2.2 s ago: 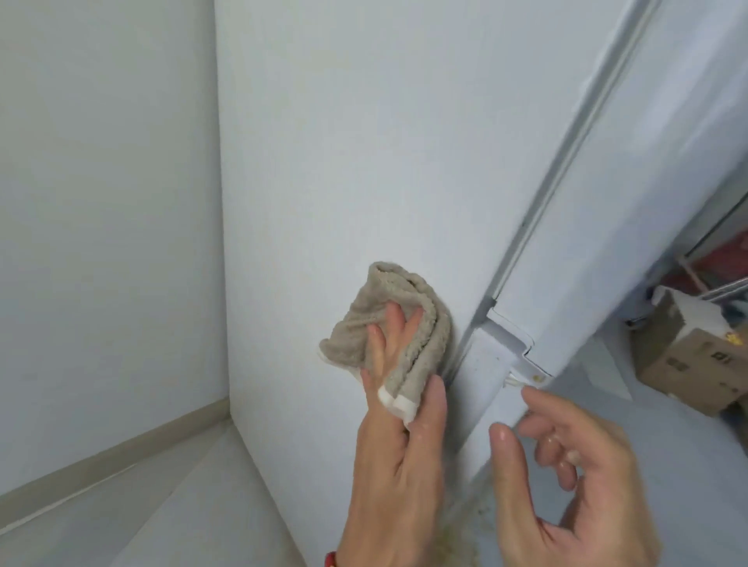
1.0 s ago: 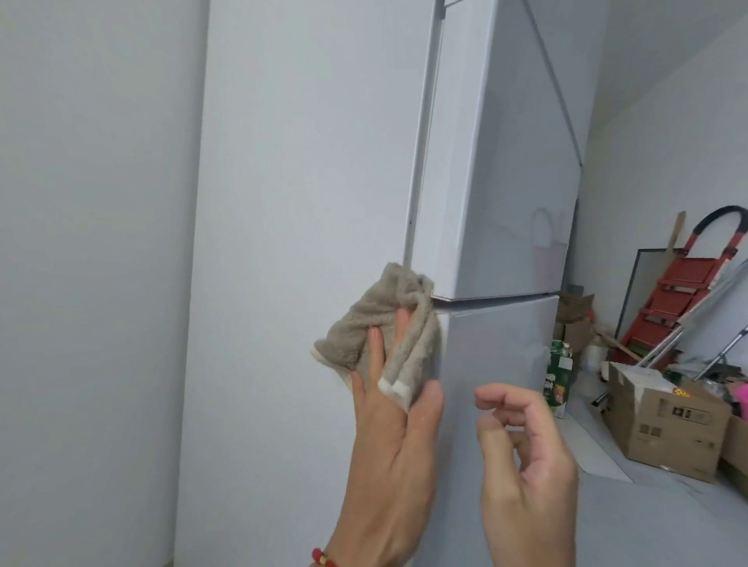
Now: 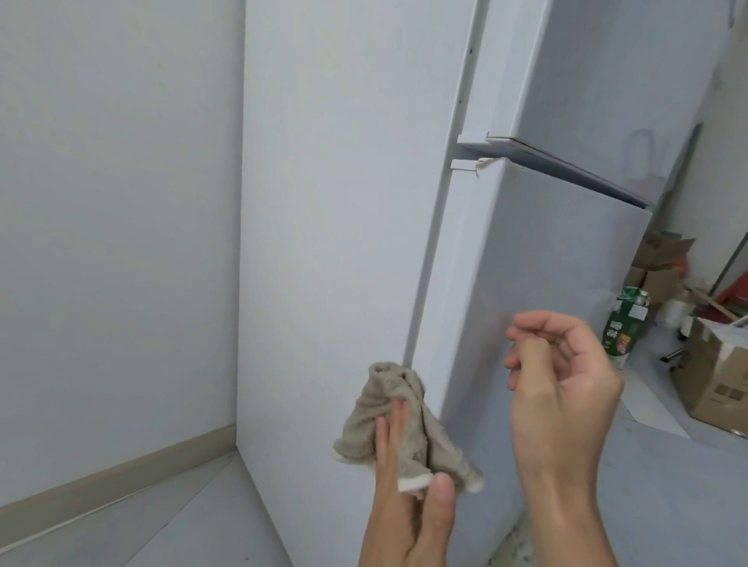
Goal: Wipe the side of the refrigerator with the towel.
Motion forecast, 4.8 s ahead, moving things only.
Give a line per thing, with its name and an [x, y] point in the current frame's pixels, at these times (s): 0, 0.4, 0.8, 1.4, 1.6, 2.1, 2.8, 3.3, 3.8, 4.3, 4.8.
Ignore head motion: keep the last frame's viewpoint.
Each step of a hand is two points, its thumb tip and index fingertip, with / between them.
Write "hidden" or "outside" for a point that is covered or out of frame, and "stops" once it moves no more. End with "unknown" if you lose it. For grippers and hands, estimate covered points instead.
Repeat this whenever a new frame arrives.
grey-beige towel: [429, 250] [433, 279] [396, 499] outside [382, 560] outside outside [372, 527] outside outside outside
right hand: [525, 341]/[515, 324] [546, 336]/[526, 323] [520, 355]/[505, 341] [478, 388]/[472, 378] [448, 461]/[443, 462] outside/[412, 550] outside outside/[451, 561] outside outside outside

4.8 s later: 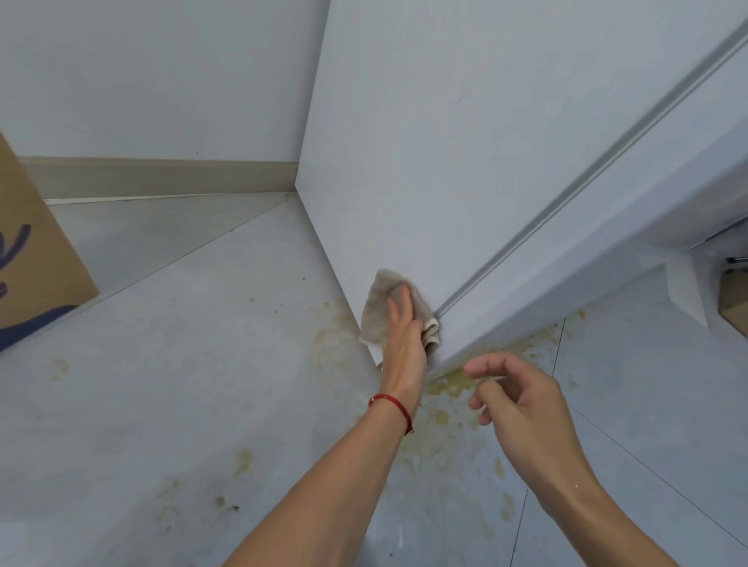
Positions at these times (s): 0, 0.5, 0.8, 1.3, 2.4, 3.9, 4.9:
grey-beige towel: [393, 313] [402, 376] [486, 324] [488, 304] [523, 331] [410, 342] [391, 368]
left hand: [420, 318]/[410, 285] [403, 372]/[418, 375] [497, 336]/[499, 302] [523, 330]/[498, 290] [421, 276]/[454, 262] [306, 301]/[318, 282] [277, 320]/[294, 313]
right hand: [483, 390]/[465, 379] [480, 408]/[460, 404] [479, 410]/[466, 413] [496, 411]/[485, 416] [476, 321]/[544, 337] [415, 354]/[420, 346] [418, 395]/[409, 374]

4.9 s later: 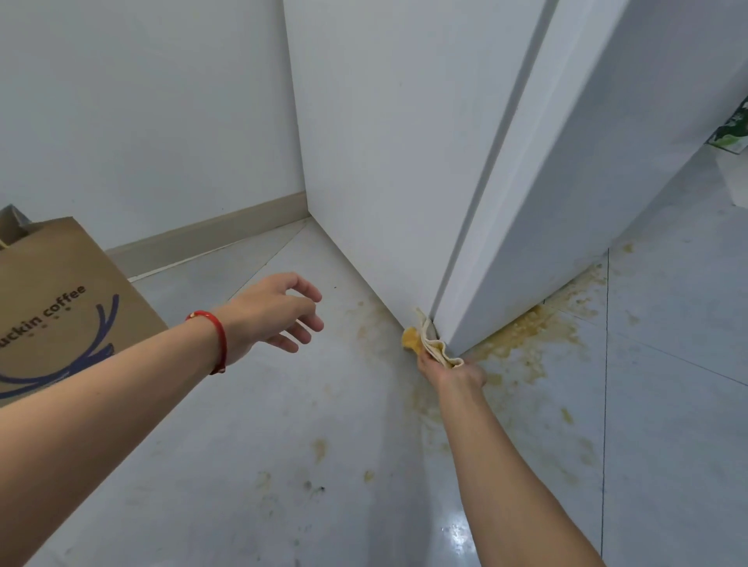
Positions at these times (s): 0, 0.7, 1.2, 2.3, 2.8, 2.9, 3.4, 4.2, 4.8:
grey-beige towel: [429, 341] [716, 285] hidden hidden hidden hidden hidden hidden hidden
left hand: [306, 311]/[319, 303] [683, 275]/[669, 273] unknown
right hand: [460, 359]/[448, 344] outside/[713, 254] unknown

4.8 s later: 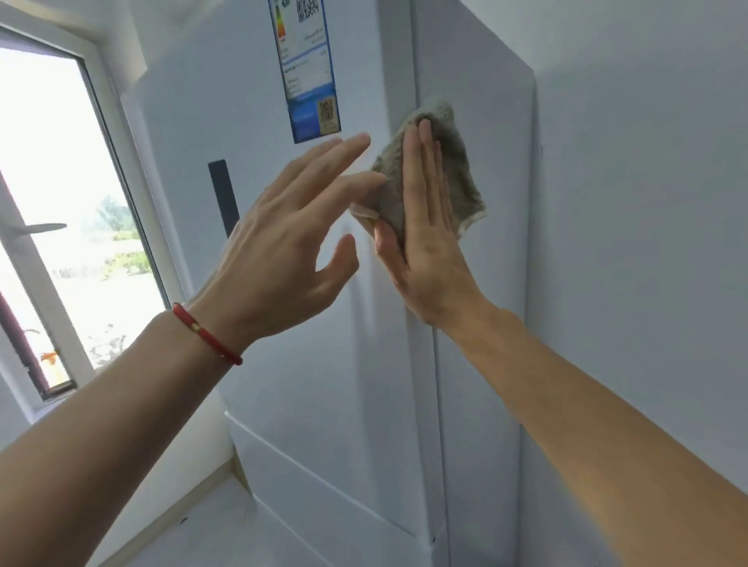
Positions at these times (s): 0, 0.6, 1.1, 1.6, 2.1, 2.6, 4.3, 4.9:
grey-beige towel: [423, 173] [449, 499] outside outside outside outside outside outside
left hand: [356, 230]/[375, 173] [386, 458]/[418, 438] [417, 560]/outside unknown
right hand: [381, 211]/[421, 148] [418, 524]/[448, 476] outside/[438, 533] unknown

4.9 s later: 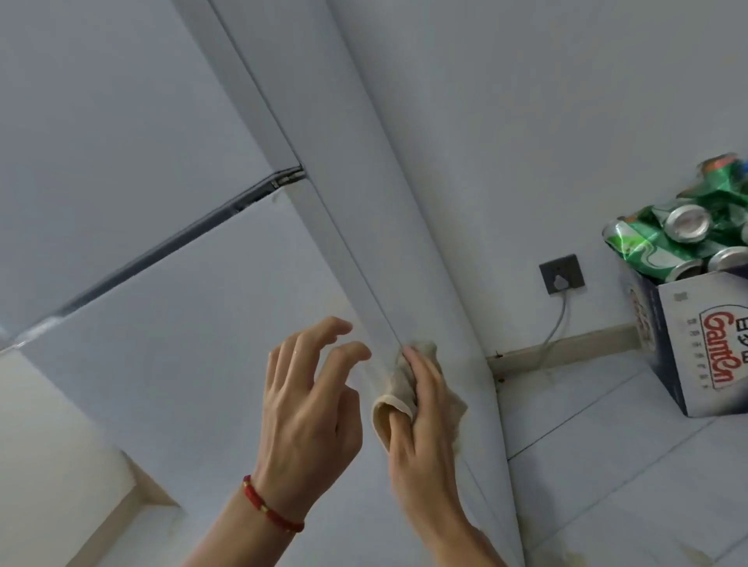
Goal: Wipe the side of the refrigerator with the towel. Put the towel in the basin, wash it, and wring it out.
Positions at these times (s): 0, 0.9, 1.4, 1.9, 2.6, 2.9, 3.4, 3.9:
grey-beige towel: [409, 395] [450, 432] outside outside hidden hidden hidden hidden
left hand: [321, 382]/[356, 354] [332, 391]/[362, 368] [410, 564]/[433, 559] outside/[498, 561] unknown
right hand: [393, 391]/[405, 347] [438, 433]/[444, 389] [512, 545]/[499, 551] [566, 518]/[511, 540] outside unknown

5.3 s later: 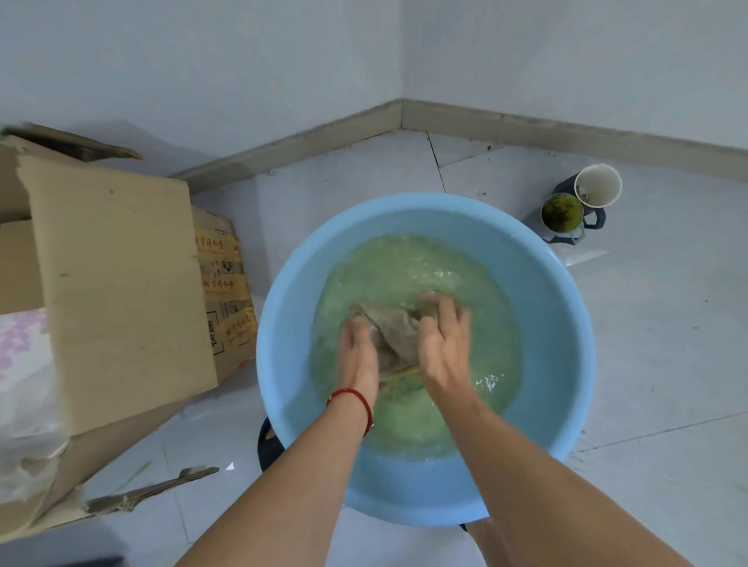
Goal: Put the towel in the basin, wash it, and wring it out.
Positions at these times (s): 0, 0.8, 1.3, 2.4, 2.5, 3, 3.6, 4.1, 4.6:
grey-beige towel: [394, 339] [406, 340] [402, 348] [404, 343] [410, 346] [448, 407] [510, 506] outside [429, 463]
left hand: [364, 314]/[370, 317] [381, 317]/[397, 337] [361, 333]/[366, 335] [394, 323]/[410, 346] [398, 316]/[415, 353] [436, 370]/[461, 369] outside/[489, 463] [420, 465]/[522, 428] outside/[408, 566]
right hand: [429, 317]/[422, 300] [402, 327]/[398, 319] [439, 317]/[454, 311] [408, 319]/[407, 351] [423, 312]/[419, 345] [488, 441]/[493, 317] outside/[545, 432] unknown

